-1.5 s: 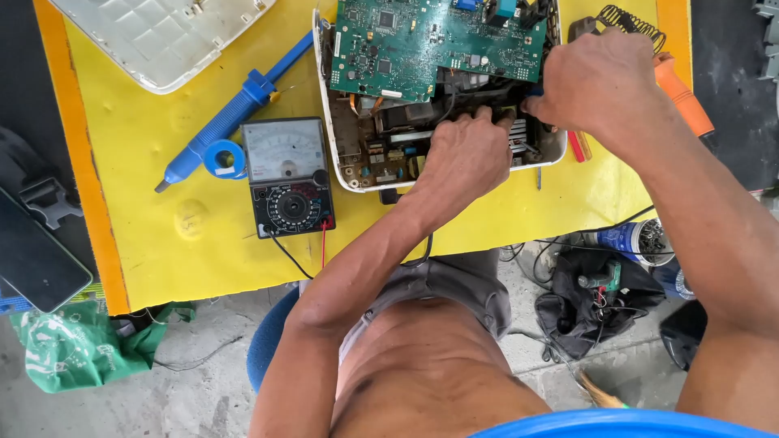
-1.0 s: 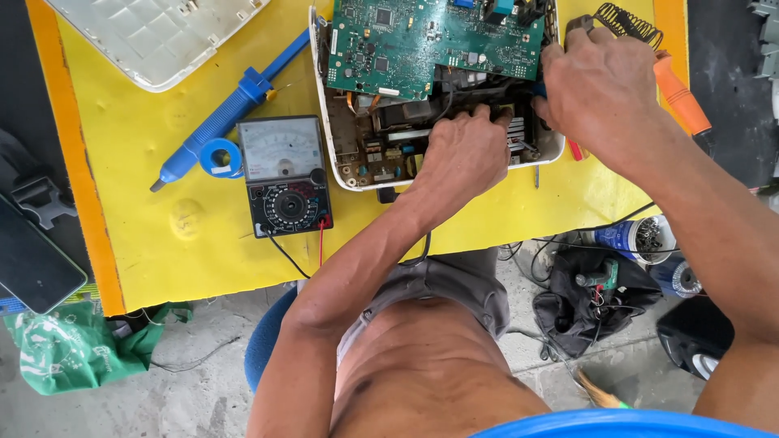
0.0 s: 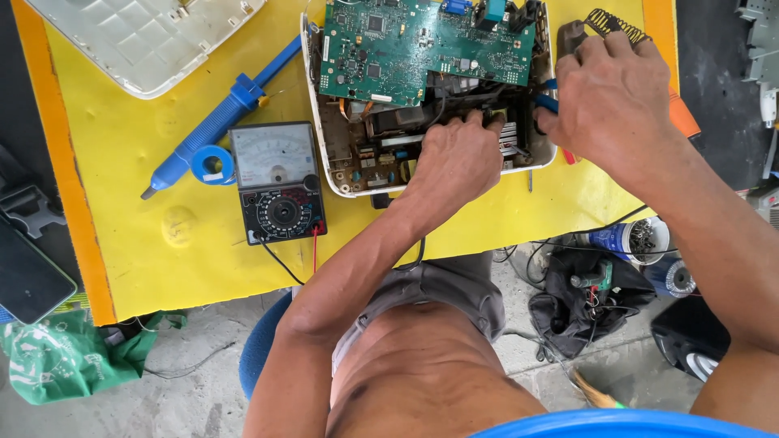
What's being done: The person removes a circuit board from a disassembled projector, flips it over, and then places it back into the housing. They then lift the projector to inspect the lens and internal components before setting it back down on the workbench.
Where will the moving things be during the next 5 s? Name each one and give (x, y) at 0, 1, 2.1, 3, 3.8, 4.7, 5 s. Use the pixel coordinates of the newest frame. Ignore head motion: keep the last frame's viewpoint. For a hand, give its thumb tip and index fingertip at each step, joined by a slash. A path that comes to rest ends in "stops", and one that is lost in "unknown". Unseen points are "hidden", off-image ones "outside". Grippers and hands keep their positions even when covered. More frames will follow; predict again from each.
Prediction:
blue-handled pliers: (547, 96) hidden (560, 107) (549, 101) (552, 121) (550, 187) (550, 187)
right hand: (539, 115)/(577, 77) (559, 91)/(554, 89) (550, 121)/(584, 86) (541, 108)/(563, 81) (542, 133)/(567, 101) (574, 146)/(579, 141) (522, 115)/(536, 101)

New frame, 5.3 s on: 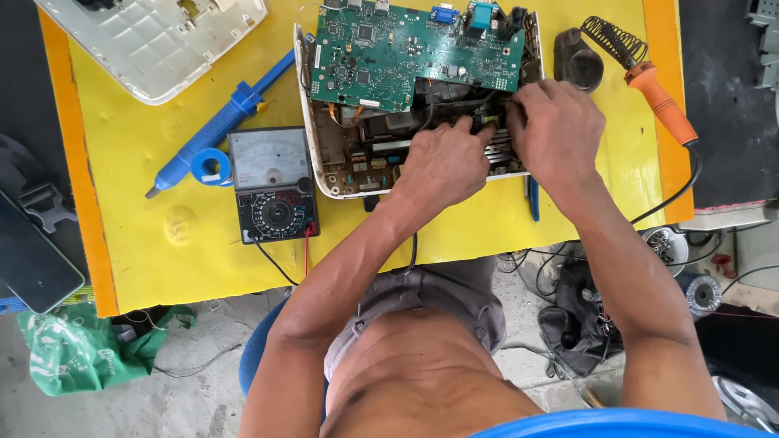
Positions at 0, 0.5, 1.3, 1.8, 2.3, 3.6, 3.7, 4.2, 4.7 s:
right hand: (517, 102)/(522, 107) (512, 119)/(516, 108) (509, 103)/(508, 105) (513, 106)/(513, 119) (522, 117)/(511, 120) (507, 110)/(504, 111) (507, 108)/(505, 111) (510, 112)/(512, 119) (504, 114)/(510, 115)

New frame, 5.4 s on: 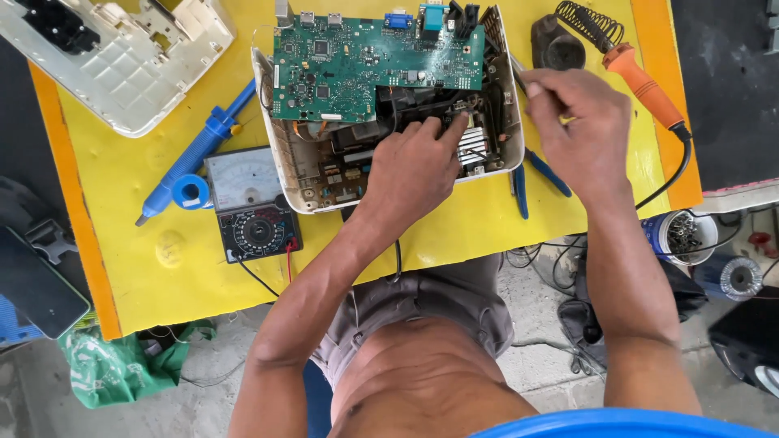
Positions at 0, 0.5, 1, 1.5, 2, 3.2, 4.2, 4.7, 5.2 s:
green circuit board: (377, 62) (373, 60) (376, 55) (377, 51) (377, 50) (399, 135) (396, 143) (396, 134) (401, 131)
left hand: (450, 151)/(460, 114) (276, 14)/outside (277, 25)/(255, 16) (284, 50)/(262, 64) (278, 64)/(276, 76) (286, 177)/(282, 160) (299, 199)/(292, 170) (305, 196)/(294, 171) (315, 190)/(306, 167)
right hand: (534, 85)/(523, 77) (484, 143)/(487, 110) (491, 51)/(492, 51) (481, 60)/(492, 43) (477, 70)/(488, 53) (515, 132)/(516, 126) (503, 152)/(495, 144) (504, 134)/(500, 125) (506, 127)/(504, 119)

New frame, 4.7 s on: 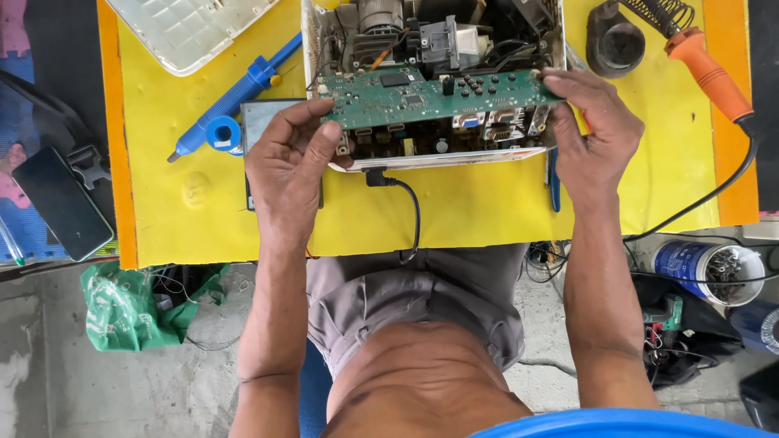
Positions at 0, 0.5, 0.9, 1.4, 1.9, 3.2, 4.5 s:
left hand: (336, 128)/(329, 104) (348, 117)/(342, 96) (344, 129)/(337, 109) (335, 127)/(326, 108) (332, 128)/(325, 112) (334, 148)/(324, 125) (326, 147)/(323, 122)
right hand: (552, 96)/(549, 86) (553, 95)/(553, 84) (558, 106)/(550, 86) (533, 136)/(552, 119) (536, 139)/(531, 125) (547, 142)/(555, 108) (530, 131)/(542, 85)

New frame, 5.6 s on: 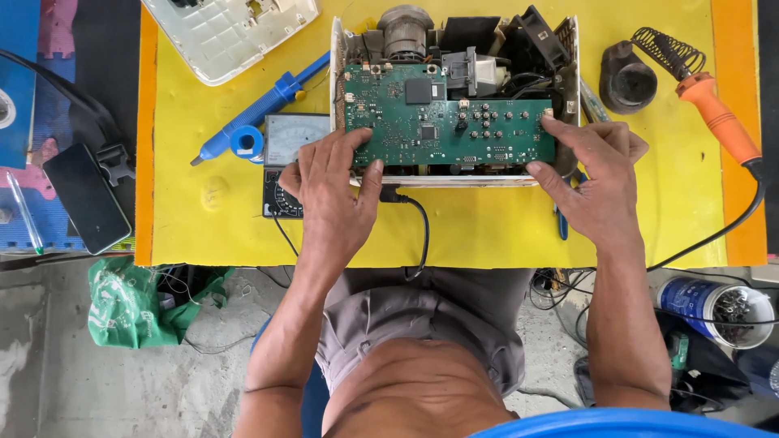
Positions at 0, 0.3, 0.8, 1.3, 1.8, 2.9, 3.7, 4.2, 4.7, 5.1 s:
green circuit board: (446, 127) (443, 130) (443, 133) (446, 135) (448, 130) (441, 119) (446, 155) (445, 160) stops
open white projector: (454, 100) (454, 100) (454, 100) (454, 100) (455, 89) (454, 76) (460, 96) (462, 99) stops
left hand: (376, 166)/(370, 137) (376, 170)/(369, 143) (371, 161)/(369, 147) (377, 167)/(370, 145) (356, 96)/(342, 71) (371, 75)/(362, 59) (375, 130)/(360, 105) (377, 143)/(362, 118) (376, 149)/(360, 125) (377, 150)/(361, 126)
right hand: (529, 168)/(547, 123) (530, 170)/(538, 130) (535, 160)/(539, 137) (538, 149)/(540, 138) (558, 139)/(582, 108) (547, 95)/(561, 71) (543, 143)/(546, 125) (545, 142)/(536, 124) (532, 148)/(516, 145) (534, 146)/(518, 143)

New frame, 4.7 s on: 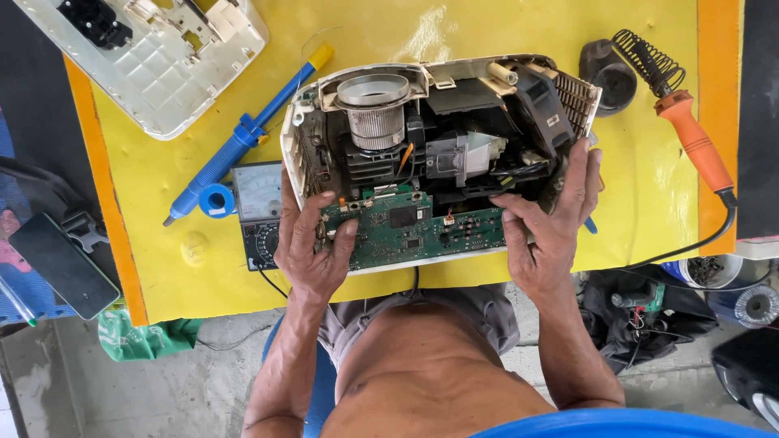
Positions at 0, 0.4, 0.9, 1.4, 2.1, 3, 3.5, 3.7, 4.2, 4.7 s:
green circuit board: (419, 231) (419, 230) (419, 231) (419, 231) (424, 240) (421, 235) (399, 239) stops
left hand: (352, 220)/(331, 199) (353, 220)/(333, 200) (355, 219)/(331, 196) (358, 224)/(332, 198) (361, 231)/(336, 203) (430, 253)/(413, 230) (480, 226)/(481, 203) (479, 227)/(478, 219) stops
right hand: (508, 206)/(492, 198) (510, 205)/(493, 197) (506, 203)/(493, 199) (506, 203)/(494, 201) (512, 222)/(508, 211) (511, 225)/(507, 210) (515, 230)/(512, 211) (516, 231)/(513, 211) (512, 232)/(509, 212) (509, 227)/(507, 207)

